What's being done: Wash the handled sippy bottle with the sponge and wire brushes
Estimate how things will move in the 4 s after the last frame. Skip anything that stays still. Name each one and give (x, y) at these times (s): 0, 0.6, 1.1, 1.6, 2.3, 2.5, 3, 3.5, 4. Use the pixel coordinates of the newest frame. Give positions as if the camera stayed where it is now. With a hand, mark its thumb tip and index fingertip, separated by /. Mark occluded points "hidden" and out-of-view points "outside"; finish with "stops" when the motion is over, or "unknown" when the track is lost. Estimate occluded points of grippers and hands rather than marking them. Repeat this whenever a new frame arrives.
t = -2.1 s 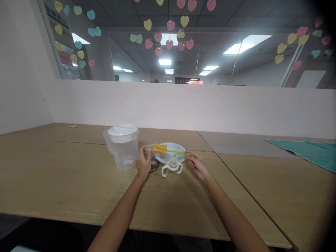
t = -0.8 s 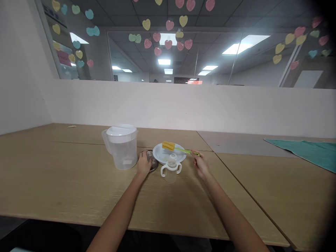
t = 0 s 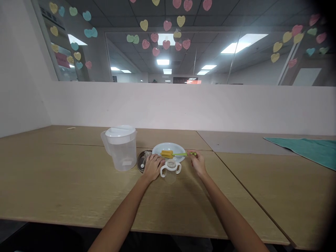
yellow sponge brush with green handle: (177, 155) (179, 154) (177, 153) (181, 152) (182, 148) (175, 153) (175, 150) (181, 145) (185, 154)
clear nipple with weighted straw: (144, 163) (155, 156) (154, 154) (154, 153) (153, 152) (153, 153) (154, 153) (153, 157) (147, 157)
left hand: (163, 161)/(165, 161) (159, 156)/(161, 153) (154, 154)/(154, 152) (155, 154)/(154, 153) (153, 153)/(152, 154) (154, 153)/(153, 155) (153, 155)/(155, 155) (151, 162)/(154, 159) (150, 163)/(153, 159)
right hand: (188, 152)/(188, 152) (190, 151)/(191, 151) (192, 152)/(192, 150) (190, 152)/(191, 151) (194, 153)/(196, 152) (191, 153)/(192, 151) (188, 153)/(189, 151) (194, 150)/(195, 149) (197, 148)/(195, 150)

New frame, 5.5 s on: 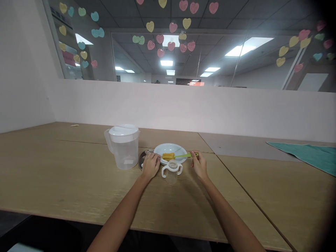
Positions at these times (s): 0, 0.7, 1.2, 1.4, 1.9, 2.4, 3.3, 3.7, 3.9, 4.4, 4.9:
yellow sponge brush with green handle: (180, 156) (180, 157) (179, 156) (179, 155) (178, 154) (185, 148) (178, 155) (182, 152) (182, 152) (182, 153) (186, 153)
white screw ring: (165, 162) (165, 161) (164, 159) (163, 158) (157, 156) (159, 154) (158, 154) (152, 155) (150, 156) (153, 162) (150, 162)
left hand: (159, 158)/(161, 158) (163, 160)/(164, 158) (164, 162)/(165, 156) (165, 162)/(164, 154) (162, 159)/(157, 155) (161, 159)/(157, 152) (158, 156)/(159, 150) (153, 156)/(154, 151) (150, 157)/(151, 151) (154, 163)/(153, 156) (175, 176)/(171, 160)
right hand: (192, 152)/(190, 153) (194, 151)/(193, 154) (194, 152)/(194, 155) (194, 152)/(193, 154) (195, 151)/(194, 151) (198, 149)/(197, 151) (192, 153)/(190, 153) (196, 152)/(196, 153) (196, 153)/(196, 153) (196, 152)/(196, 153) (200, 151)/(200, 150)

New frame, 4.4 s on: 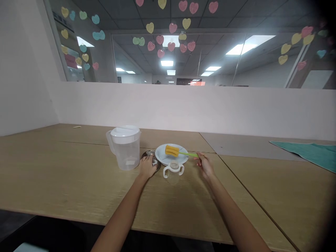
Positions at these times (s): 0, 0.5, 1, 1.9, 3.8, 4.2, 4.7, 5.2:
yellow sponge brush with green handle: (184, 153) (187, 152) (179, 138) (175, 124) hidden (186, 165) stops
clear sippy bottle with white handles: (174, 173) (175, 172) (176, 176) (162, 136) (177, 177) stops
clear nipple with weighted straw: (145, 160) (145, 160) (145, 160) (145, 160) (145, 160) (146, 158) (147, 156) (151, 150)
left hand: (155, 163)/(155, 156) (177, 176)/(173, 160) (180, 184)/(175, 170) (168, 139)/(166, 130) (182, 188)/(178, 166) (154, 155)/(155, 154) (150, 159)/(149, 163) (150, 155)/(150, 156)
right hand: (197, 152)/(198, 154) (202, 151)/(202, 150) (193, 131)/(194, 137) (197, 117)/(189, 126) unknown

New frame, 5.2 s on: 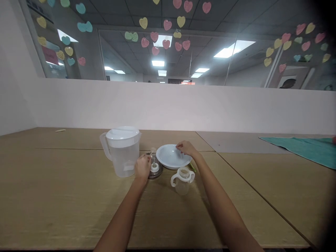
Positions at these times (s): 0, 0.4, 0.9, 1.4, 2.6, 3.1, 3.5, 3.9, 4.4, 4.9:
clear nipple with weighted straw: (152, 153) (156, 157) (165, 160) (167, 162) (165, 162) (164, 161) (163, 161) hidden hidden hidden
thin wire straw brush: (178, 149) (178, 137) (165, 131) (165, 145) (163, 149) hidden hidden hidden hidden hidden
left hand: (150, 158)/(150, 159) (158, 156)/(161, 154) (168, 161)/(170, 160) (169, 164)/(171, 161) (167, 162)/(169, 162) (168, 162)/(169, 160) (165, 162)/(168, 166) (162, 161)/(166, 164) stops
right hand: (179, 149)/(176, 149) (181, 142)/(176, 141) (167, 142)/(166, 143) (165, 153)/(164, 155) (167, 159)/(166, 160) (155, 150)/(160, 160) (162, 156)/(161, 157) (156, 155)/(160, 162) (156, 160)/(163, 167) (158, 158)/(162, 163)

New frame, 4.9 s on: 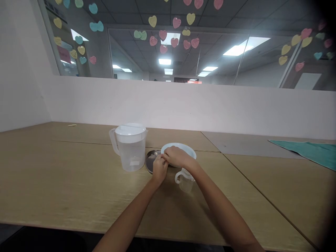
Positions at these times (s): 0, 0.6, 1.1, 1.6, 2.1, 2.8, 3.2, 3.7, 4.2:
clear nipple with weighted straw: hidden (165, 159) (168, 159) (173, 157) (172, 161) (172, 162) (172, 161) (171, 156) (176, 153)
thin wire straw brush: hidden hidden hidden (192, 147) hidden (185, 151) (178, 156) stops
right hand: (163, 154)/(167, 160) (164, 150)/(170, 153) (168, 146)/(172, 151) (179, 137)/(187, 149) (196, 131)/(205, 141) (191, 148)/(194, 151) (193, 142)/(194, 148) (171, 161)/(168, 160) (180, 155)/(177, 157)

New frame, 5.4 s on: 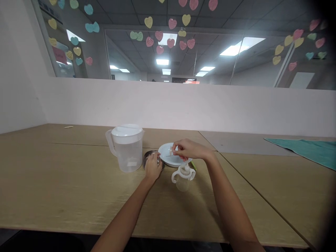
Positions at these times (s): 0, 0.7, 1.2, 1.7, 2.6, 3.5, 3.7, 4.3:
white screw ring: (158, 162) (158, 162) (158, 162) (158, 161) (161, 149) (167, 150) (166, 149) (163, 153)
clear nipple with weighted straw: (174, 151) (182, 155) (184, 169) (184, 169) (184, 169) (184, 169) (184, 169) hidden
right hand: (175, 154)/(174, 155) (186, 162)/(186, 160) (182, 158)/(180, 151) (181, 138)/(176, 134) (190, 135)/(195, 130) (166, 159)/(161, 150) (162, 158)/(162, 149) (165, 155)/(162, 150)

